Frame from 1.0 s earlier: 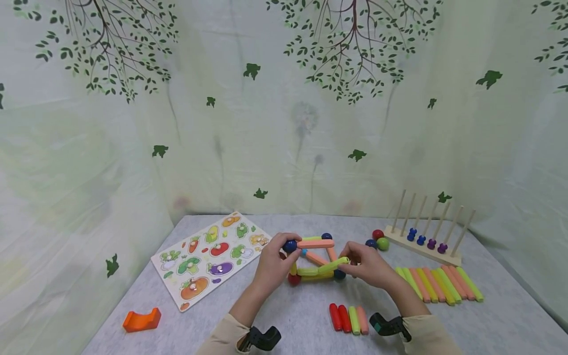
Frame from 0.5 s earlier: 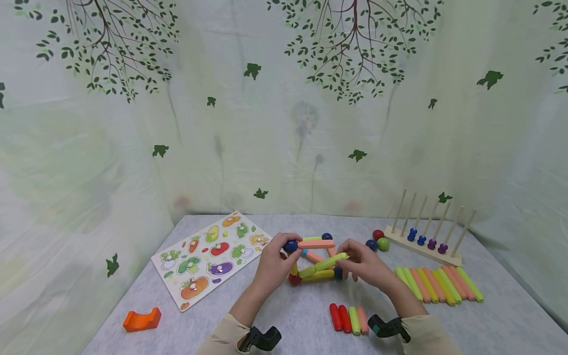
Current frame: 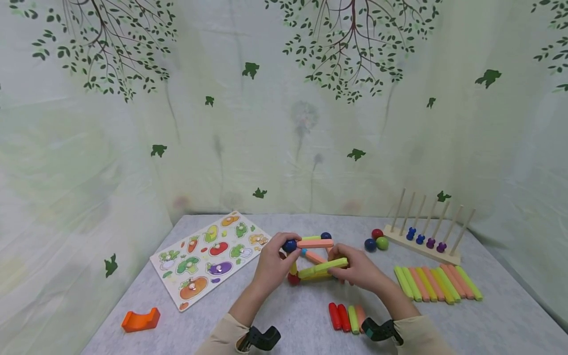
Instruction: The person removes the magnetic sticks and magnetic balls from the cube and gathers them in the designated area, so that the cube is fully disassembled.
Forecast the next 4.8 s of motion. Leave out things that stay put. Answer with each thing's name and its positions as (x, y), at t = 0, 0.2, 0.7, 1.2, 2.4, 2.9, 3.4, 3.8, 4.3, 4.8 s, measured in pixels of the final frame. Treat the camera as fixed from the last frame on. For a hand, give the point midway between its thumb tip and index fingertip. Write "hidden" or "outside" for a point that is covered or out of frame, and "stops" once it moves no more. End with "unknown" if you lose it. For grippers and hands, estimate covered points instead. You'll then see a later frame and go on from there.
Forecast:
long lime-green magnetic stick: (331, 264) (332, 267) (330, 266) (334, 259) (381, 265) (395, 280) (398, 284) (405, 283) stops
right hand: (319, 266) (317, 268) (313, 266) (320, 258) (364, 253) (375, 270) (379, 278) (387, 278) (380, 260) (342, 240)

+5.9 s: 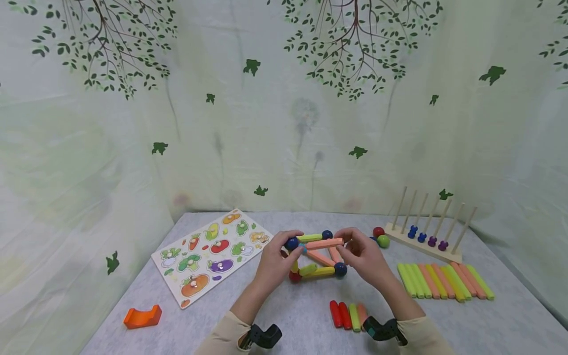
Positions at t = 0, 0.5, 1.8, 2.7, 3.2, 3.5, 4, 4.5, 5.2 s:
long pink magnetic stick: (325, 244) (358, 240) (400, 285) stops
short lime-green magnetic stick: (308, 269) (308, 269) (308, 269) (308, 269) (308, 269) (308, 269) (308, 269) (308, 278) (310, 287)
right hand: (327, 242) (349, 230) (377, 263) (370, 258) (336, 253) (314, 258) (302, 271) (300, 279) (304, 287)

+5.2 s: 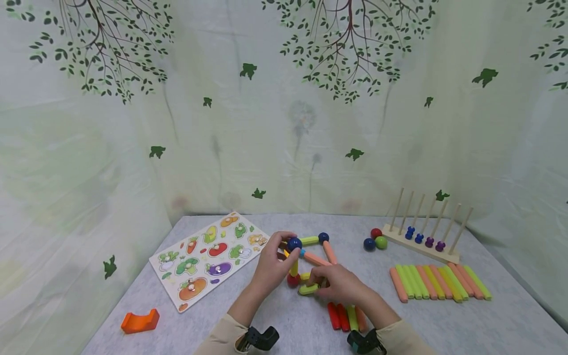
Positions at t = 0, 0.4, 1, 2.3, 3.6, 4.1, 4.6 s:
short lime-green magnetic stick: (308, 289) (317, 302) (328, 320) stops
dark blue magnetic ball: (295, 245) (294, 245) (294, 245) (307, 250) (311, 248) (320, 251) (329, 250)
long yellow magnetic stick: (294, 265) (294, 265) (294, 265) (310, 268) (313, 265) (320, 268) (328, 267)
red magnetic ball: (294, 280) (294, 280) (294, 280) (311, 283) (313, 281) (320, 282) (326, 282)
left hand: (290, 242) (290, 242) (290, 242) (302, 249) (282, 258) (282, 263) (283, 270)
right hand: (301, 289) (308, 296) (310, 313) (337, 266) (332, 263) (328, 264) (333, 247)

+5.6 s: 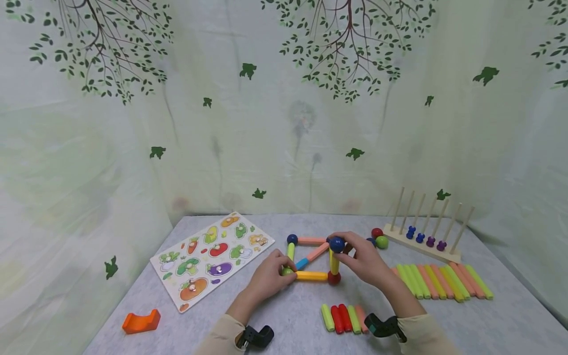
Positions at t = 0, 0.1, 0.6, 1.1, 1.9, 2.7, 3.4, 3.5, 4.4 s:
dark blue magnetic ball: (337, 245) (337, 244) (337, 243) (337, 241) (365, 226) (363, 231) stops
right hand: (324, 246) (323, 245) (322, 244) (323, 241) (353, 223) (353, 233) (351, 224) (348, 225) (329, 251)

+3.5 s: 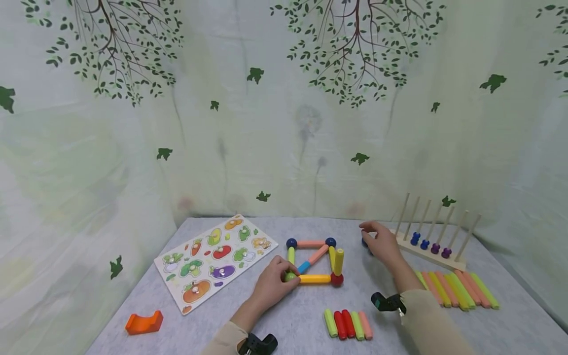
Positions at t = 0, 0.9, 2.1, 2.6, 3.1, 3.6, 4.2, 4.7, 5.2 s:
long yellow magnetic stick: (339, 262) (344, 262) (360, 268) (388, 279) (394, 286) stops
right hand: (353, 229) (333, 255) (352, 257) (370, 266) (376, 274) (368, 267) (329, 278) stops

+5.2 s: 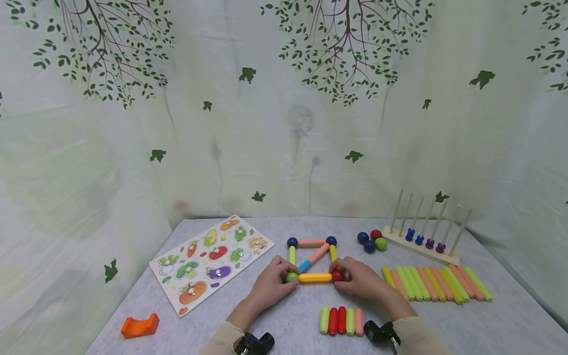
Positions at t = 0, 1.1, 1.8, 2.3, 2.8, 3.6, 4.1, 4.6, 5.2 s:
red magnetic ball: (337, 276) (338, 271) (338, 271) (339, 275) (339, 274) (348, 259) (359, 239) stops
right hand: (323, 279) (323, 268) (321, 272) (321, 273) (322, 278) (334, 262) (348, 239) (351, 239) (354, 235)

